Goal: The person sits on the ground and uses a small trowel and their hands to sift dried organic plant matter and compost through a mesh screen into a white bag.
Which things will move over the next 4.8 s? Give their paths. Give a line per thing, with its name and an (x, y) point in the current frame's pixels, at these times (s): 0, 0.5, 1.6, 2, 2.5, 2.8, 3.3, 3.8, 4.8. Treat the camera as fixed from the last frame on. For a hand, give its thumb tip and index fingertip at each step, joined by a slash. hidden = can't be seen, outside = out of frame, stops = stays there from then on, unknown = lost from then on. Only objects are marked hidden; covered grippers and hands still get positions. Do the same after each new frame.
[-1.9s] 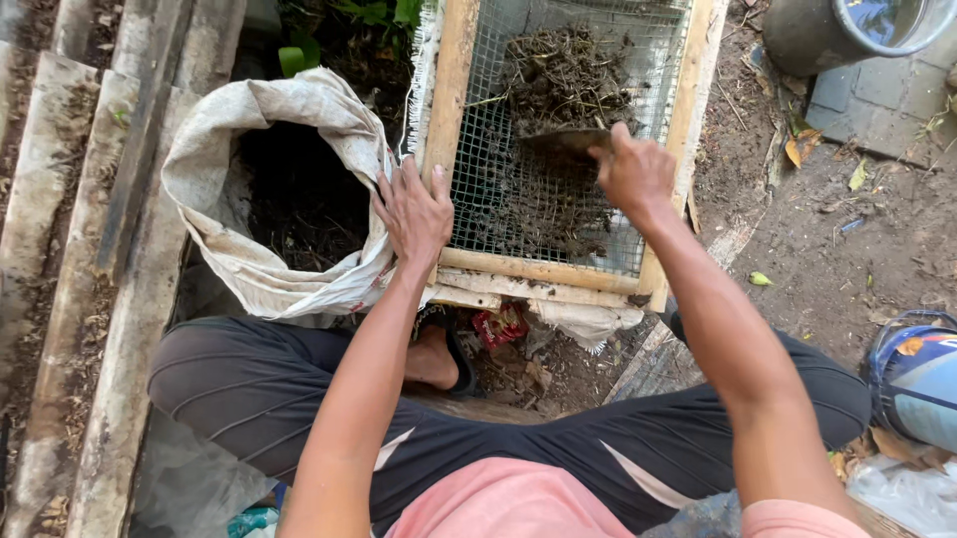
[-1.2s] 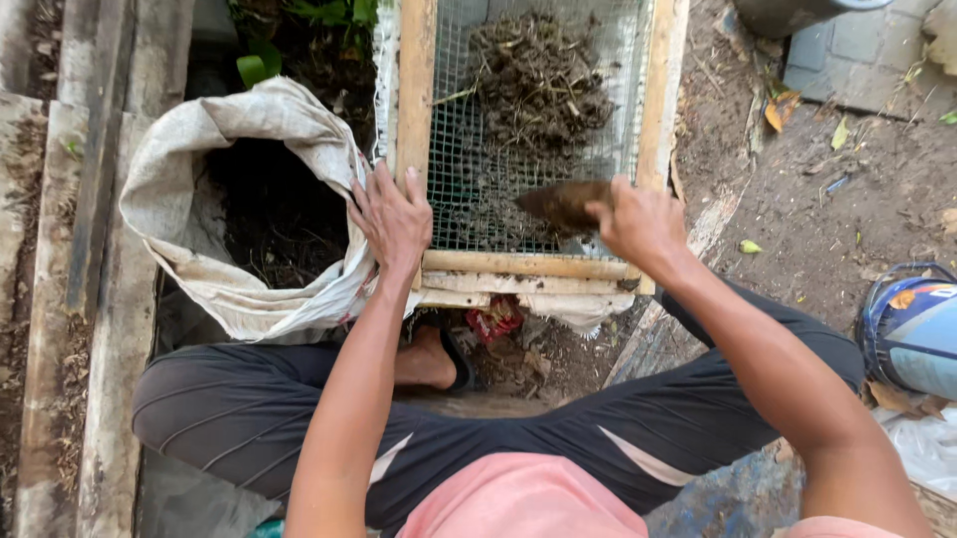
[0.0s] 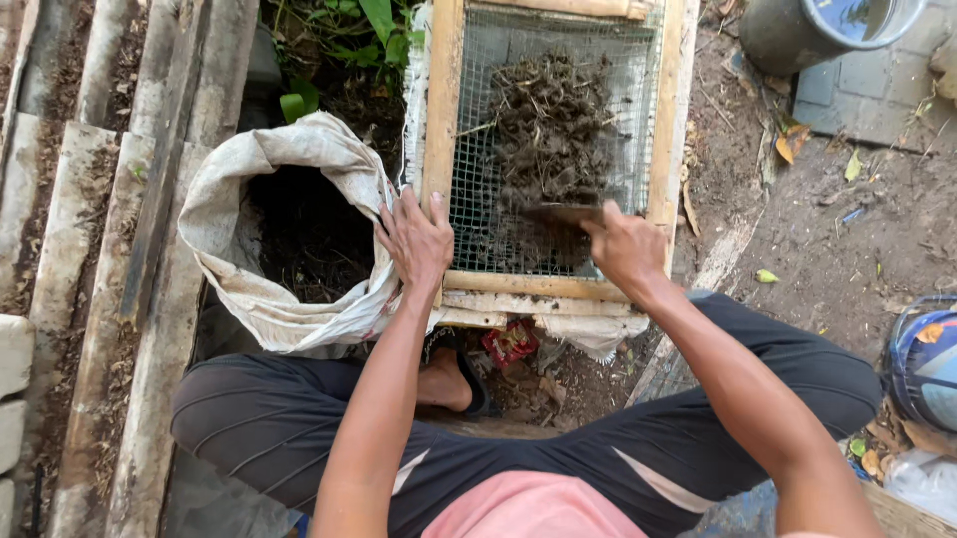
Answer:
small metal trowel: (568, 217) (586, 189) (516, 189) (525, 218) (536, 219) (529, 209) (540, 189) (529, 173) (551, 212)
clump of compost with dried stems: (550, 127) (551, 136) (549, 121) (550, 124) (551, 126) (549, 119) (552, 114) (557, 107) (559, 112)
right hand: (581, 229)/(606, 229) (594, 205)/(619, 208) (532, 200)/(557, 201) (546, 225)/(569, 226) (551, 230)/(581, 229) (548, 216)/(575, 217) (555, 203)/(581, 199) (547, 178)/(567, 181) (575, 218)/(591, 226)

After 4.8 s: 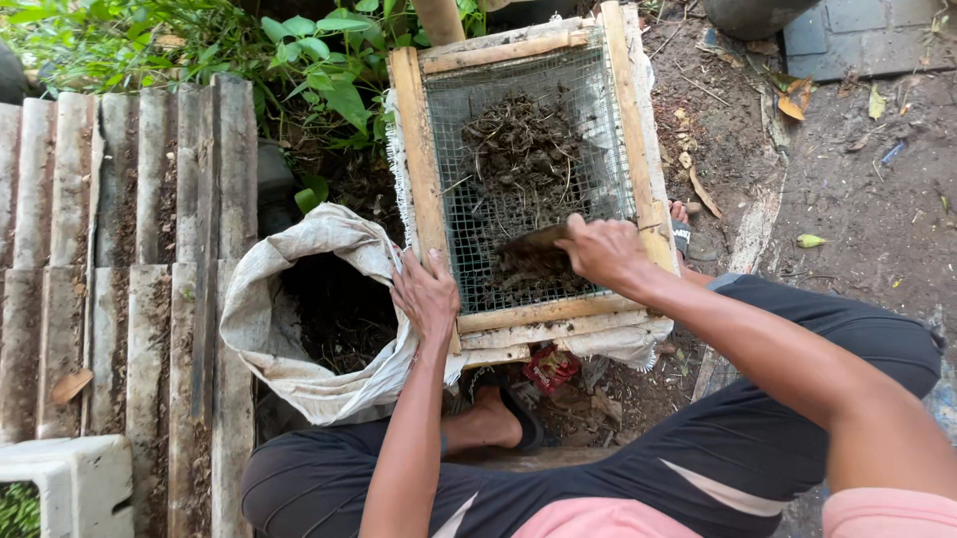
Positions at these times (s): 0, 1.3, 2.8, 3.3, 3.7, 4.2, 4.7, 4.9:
small metal trowel: (538, 241) (572, 246) (546, 221) (533, 222) (528, 235) (516, 249) (530, 83) (540, 179)
clump of compost with dried stems: (522, 149) (526, 148) (523, 154) (524, 152) (525, 157) (522, 157) (518, 146) (517, 191)
left hand: (432, 254)/(412, 251) (435, 254)/(414, 251) (457, 248)/(414, 252) (456, 249)/(413, 252) (442, 247)/(412, 251) (437, 248)/(413, 250) stops
right hand: (562, 241)/(581, 245) (596, 243)/(623, 241) (565, 219)/(580, 222) (550, 229)/(576, 222) (544, 243)/(570, 237) (526, 253)/(547, 248) (548, 91)/(568, 90) (547, 188)/(569, 183)

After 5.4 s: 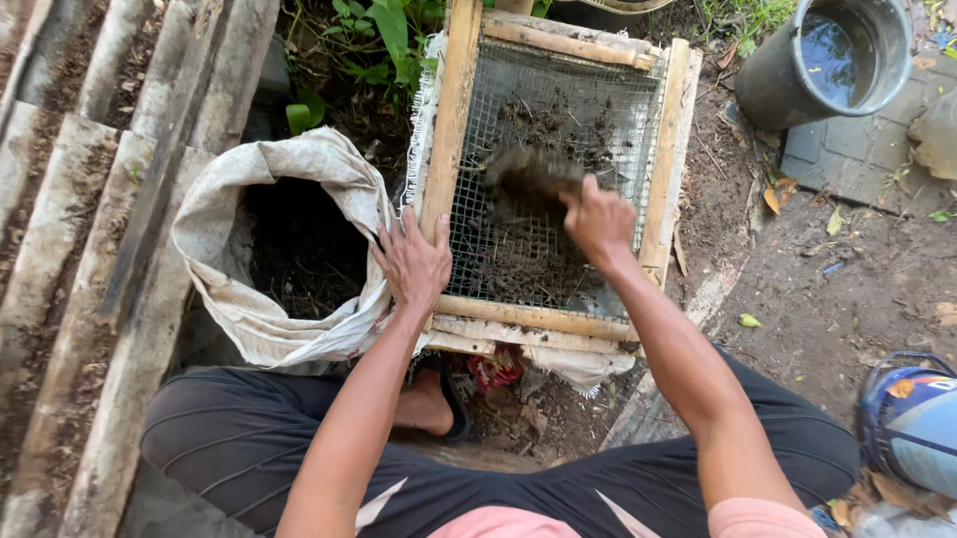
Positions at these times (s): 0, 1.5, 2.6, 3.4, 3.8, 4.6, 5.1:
small metal trowel: (541, 184) (563, 185) (671, 187) (697, 177) (690, 169) (707, 162) (691, 164)
clump of compost with dried stems: (531, 194) (539, 213) (616, 224) stops
left hand: (444, 213)/(412, 209) (446, 213)/(417, 209) (500, 181)/(501, 184) (442, 122)/(439, 117) (530, 155)/(528, 134) (461, 66)/(453, 69) (518, 173)/(520, 171)
right hand: (561, 193)/(583, 201) (579, 197)/(597, 210) (682, 204)/(719, 219) (719, 192)/(743, 209) (713, 184)/(739, 198) (727, 181)/(757, 197) (709, 179)/(740, 196)

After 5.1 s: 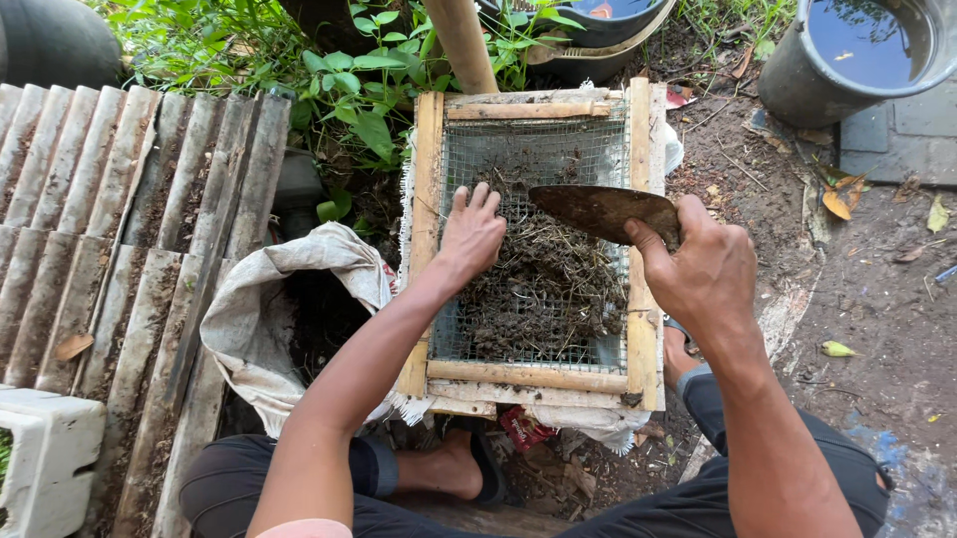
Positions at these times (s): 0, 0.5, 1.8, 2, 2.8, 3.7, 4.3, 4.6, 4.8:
small metal trowel: (604, 212) (610, 213) (604, 209) (608, 210) (635, 201) (628, 205) stops
left hand: (487, 236)/(489, 233) (492, 234)/(491, 231) (553, 245)/(549, 236) (545, 241)/(544, 238) (359, 177)/(345, 170) (373, 158)/(375, 157) (368, 180)/(363, 202) (456, 237)/(448, 239) (446, 237)/(445, 242)
right hand: (623, 225)/(666, 235) (631, 226)/(671, 234) (630, 221)/(670, 229) (633, 218)/(674, 229) (659, 214)/(698, 226) stops

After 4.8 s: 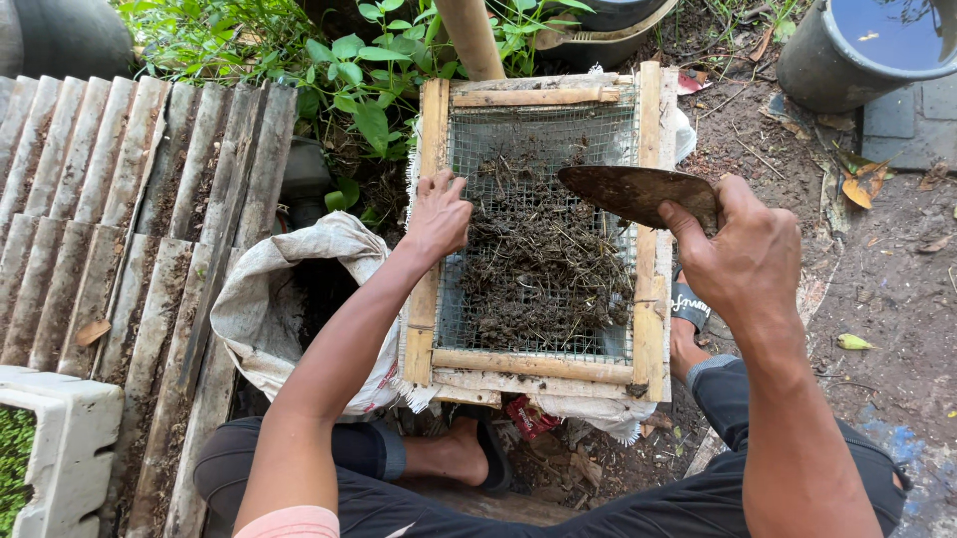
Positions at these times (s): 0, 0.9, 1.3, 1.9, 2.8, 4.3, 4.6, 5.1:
left hand: (453, 225)/(452, 229) (459, 214)/(440, 220) (490, 239)/(492, 232) (491, 208)/(494, 206) (485, 202)/(489, 196) (555, 262)/(557, 252) (558, 225)/(554, 225) (555, 236)/(554, 220)
right hand: (667, 206)/(705, 215) (660, 207)/(700, 216) (669, 208)/(713, 220) (662, 213)/(711, 229) (649, 207)/(690, 227) (656, 216)/(705, 224) stops

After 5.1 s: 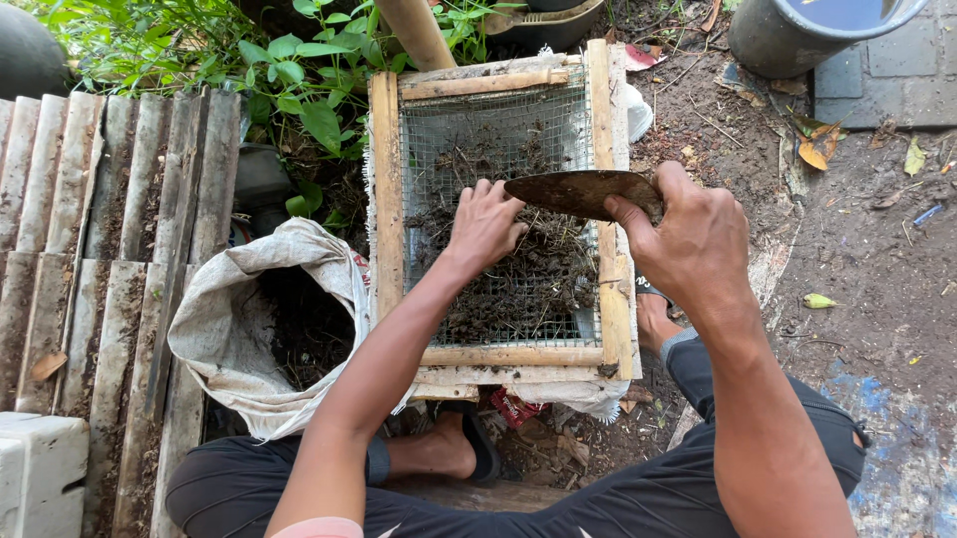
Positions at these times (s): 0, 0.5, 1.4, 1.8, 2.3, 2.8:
small metal trowel: (583, 193) (584, 195) (580, 192) (578, 196) (518, 254) (492, 277)
clump of compost with dried stems: (516, 266) (516, 266) (516, 266) (516, 266) (516, 266) (499, 232)
left hand: (518, 227)/(516, 210) (511, 180)/(510, 183) (500, 211)/(498, 214) (496, 197)/(496, 190) (468, 290)/(466, 285) (467, 301)/(464, 299)
right hand: (610, 202)/(659, 208) (609, 204)/(658, 209) (604, 203)/(656, 208) (600, 202)/(650, 214) (538, 269)/(570, 265) (524, 284)/(525, 277)

